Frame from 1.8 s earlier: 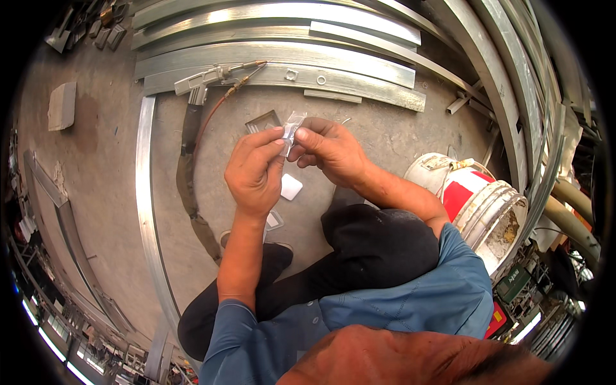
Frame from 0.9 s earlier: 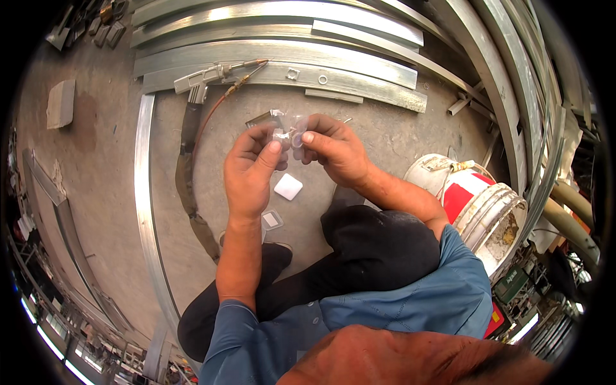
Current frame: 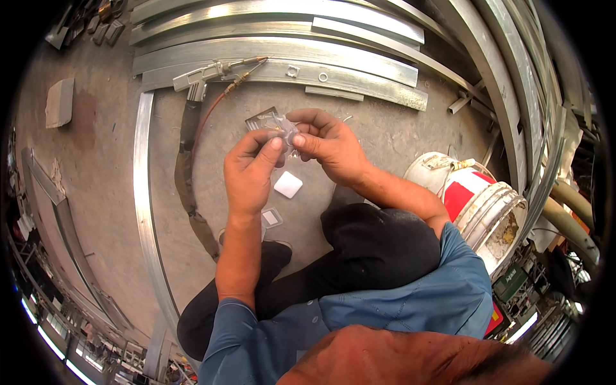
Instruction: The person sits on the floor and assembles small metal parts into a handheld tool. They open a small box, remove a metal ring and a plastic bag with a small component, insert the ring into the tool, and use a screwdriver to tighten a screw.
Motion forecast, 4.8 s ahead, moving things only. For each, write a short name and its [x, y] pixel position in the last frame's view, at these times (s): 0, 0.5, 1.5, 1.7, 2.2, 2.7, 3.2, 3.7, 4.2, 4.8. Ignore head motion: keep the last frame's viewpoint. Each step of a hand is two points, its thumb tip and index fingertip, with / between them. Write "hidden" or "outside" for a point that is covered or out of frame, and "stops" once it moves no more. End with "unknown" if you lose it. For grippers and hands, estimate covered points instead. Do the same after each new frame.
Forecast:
small clear plastic bag: [286, 135] [286, 127] [269, 127] [267, 127] [269, 132] [267, 125] [268, 130] [270, 136] [272, 140] [269, 130]
small round glass lens: [291, 141] [291, 139] hidden hidden hidden [278, 132] [271, 139] [269, 142] [272, 142] hidden
left hand: [277, 142]/[277, 134] [281, 149]/[279, 143] [273, 145]/[279, 143] [273, 145]/[279, 144] [281, 150]/[281, 146] [267, 156]/[266, 153] [256, 136]/[255, 129] [255, 136]/[253, 134] [258, 134]/[260, 129] [285, 156]/[277, 147]
right hand: [295, 138]/[286, 119] [302, 131]/[296, 110] [292, 155]/[288, 136] [290, 154]/[288, 136] [290, 154]/[286, 134] [299, 129]/[293, 130] [299, 143]/[290, 140] [297, 140]/[290, 141] [294, 147]/[290, 147] [290, 144]/[285, 144]

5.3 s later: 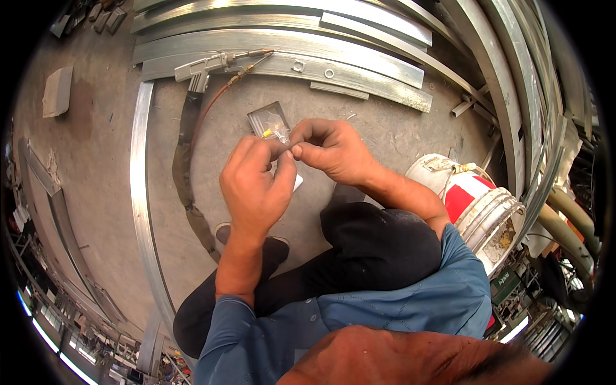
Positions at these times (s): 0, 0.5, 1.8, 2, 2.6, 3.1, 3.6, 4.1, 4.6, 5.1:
small clear plastic bag: [278, 135] [277, 136] [285, 143] [285, 143] [286, 139] [287, 137] [294, 136] [302, 131] stops
small round glass lens: hidden hidden [286, 145] [286, 145] [286, 143] [289, 144] [297, 137] [303, 132] stops
left hand: [286, 156]/[282, 154] [279, 151]/[273, 153] [272, 137]/[272, 139] [272, 137]/[270, 136] [274, 136]/[271, 130] [271, 133]/[271, 127] [277, 136]/[271, 126] [299, 151]/[291, 128] [293, 145]/[290, 134] [288, 141]/[288, 124]
right hand: [295, 148]/[290, 149] [296, 144]/[290, 141] [296, 130]/[289, 136] [297, 132]/[289, 130] [295, 146]/[288, 125] [298, 144]/[291, 121] [308, 138]/[294, 118] [312, 132]/[301, 110] stops

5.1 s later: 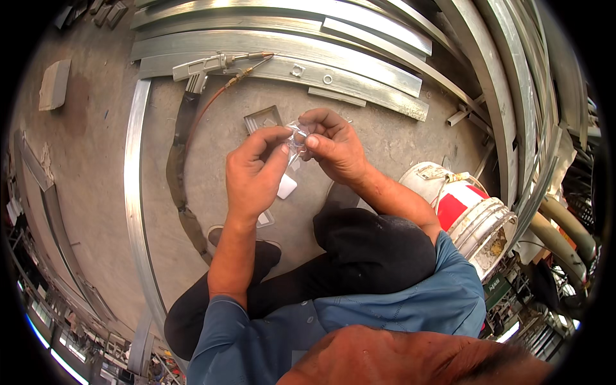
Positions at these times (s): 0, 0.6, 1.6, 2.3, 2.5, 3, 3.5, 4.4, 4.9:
small clear plastic bag: [296, 141] [298, 140] [297, 145] [298, 150] [298, 151] [297, 151] [304, 155] [319, 164] [319, 164]
small round glass lens: [299, 141] [300, 140] [298, 146] [300, 149] [301, 150] [303, 147] [332, 93] [317, 77] [304, 90]
square metal lens holder: [297, 71] [297, 71] [297, 71] [297, 71] [297, 71] [297, 71] [297, 71] [301, 74] [302, 88]
left hand: [286, 147]/[286, 131] [299, 154]/[291, 130] [296, 158]/[290, 139] [298, 159]/[291, 144] [298, 159]/[292, 147] [300, 158]/[293, 146] [306, 162]/[303, 147] [292, 83]/[291, 70] [296, 101]/[291, 88]
right hand: [310, 139]/[300, 120] [312, 141]/[302, 125] [303, 160]/[300, 135] [305, 163]/[299, 137] [306, 165]/[300, 139] [309, 161]/[303, 141] [333, 103]/[335, 87] [318, 84]/[321, 74] [311, 95]/[310, 82]

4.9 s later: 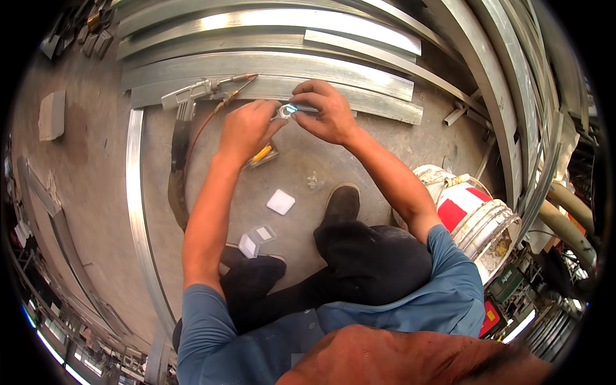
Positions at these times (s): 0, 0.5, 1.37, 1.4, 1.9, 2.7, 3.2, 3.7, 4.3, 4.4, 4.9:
small round glass lens: [291, 109] [286, 128] [288, 142] [288, 142] [288, 143] [344, 89] [339, 94] [337, 96] [309, 108] [307, 112] [308, 115]
square metal lens holder: [284, 113] [278, 139] [277, 167] [278, 168] [280, 171] [363, 95] [393, 91] [401, 93] [373, 108] [370, 112] [380, 115]
small metal ring: [314, 94] [314, 94] [314, 94] [314, 94] [314, 94] [314, 94] [308, 95] [301, 95] [312, 106] [311, 109] [311, 115]
left hand: [284, 121]/[277, 108] [282, 140]/[276, 124] [280, 159]/[276, 136] [281, 159]/[275, 136] [279, 158]/[275, 137] [298, 106]/[294, 93] [312, 102]/[308, 95] [302, 103]/[294, 95] [309, 114]/[307, 100] [310, 116]/[307, 100] [312, 130]/[307, 105]
right hand: [298, 113]/[295, 100] [295, 135]/[289, 120] [297, 151]/[289, 132] [297, 152]/[289, 133] [297, 154]/[289, 131] [347, 106]/[350, 80] [344, 110]/[348, 83] [342, 110]/[348, 85] [321, 124]/[320, 96] [319, 127]/[317, 99] [318, 131]/[316, 103]

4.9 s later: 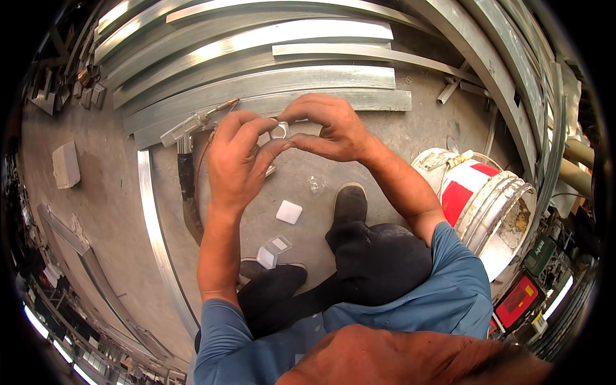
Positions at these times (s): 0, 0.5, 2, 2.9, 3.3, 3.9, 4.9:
small round glass lens: [278, 131] [277, 134] [274, 138] [278, 135] [280, 131] [215, 215] [209, 289]
square metal lens holder: [279, 131] [278, 134] [275, 138] [278, 135] [280, 131] [215, 215] [210, 289]
small metal ring: [278, 131] [276, 133] [273, 139] [271, 139] [265, 139] [162, 296] [181, 346]
silver laser welding gun: [186, 128] [186, 128] [186, 128] [186, 128] [187, 127] [195, 197] [214, 254]
left hand: [285, 144]/[273, 123] [277, 143]/[272, 122] [274, 149]/[270, 129] [184, 148]/[170, 133] [195, 161]/[186, 152] [201, 233]/[189, 207] [210, 276]/[195, 261]
right hand: [293, 143]/[284, 118] [291, 144]/[282, 120] [288, 148]/[278, 123] [290, 146]/[282, 121] [291, 143]/[282, 118] [241, 223]/[202, 200] [235, 293]/[204, 283]

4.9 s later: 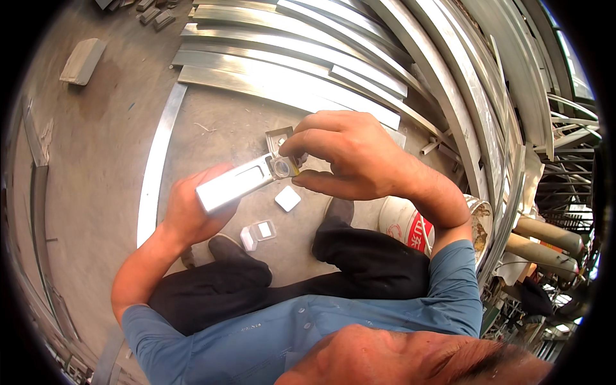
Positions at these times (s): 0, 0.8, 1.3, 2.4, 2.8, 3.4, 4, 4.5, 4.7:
square metal lens holder: [283, 167] [279, 175] [276, 180] hidden hidden hidden hidden hidden hidden
silver laser welding gun: [241, 182] [241, 192] [243, 198] [228, 163] [217, 162] [215, 176] [218, 175] [224, 184] [223, 191]
left hand: [231, 198]/[234, 168] [231, 204]/[232, 178] [232, 206]/[235, 182] [218, 190]/[213, 161] [207, 187]/[202, 164] [207, 197]/[204, 172] [209, 193]/[205, 170] [221, 198]/[218, 173] [221, 202]/[220, 177]
right hand: [306, 181]/[291, 152] [302, 181]/[294, 160] [297, 186]/[290, 165] [310, 152]/[297, 121] [287, 142]/[284, 141] [282, 142]/[284, 140] [294, 147]/[297, 141] [272, 170]/[264, 164] [261, 171]/[252, 166]

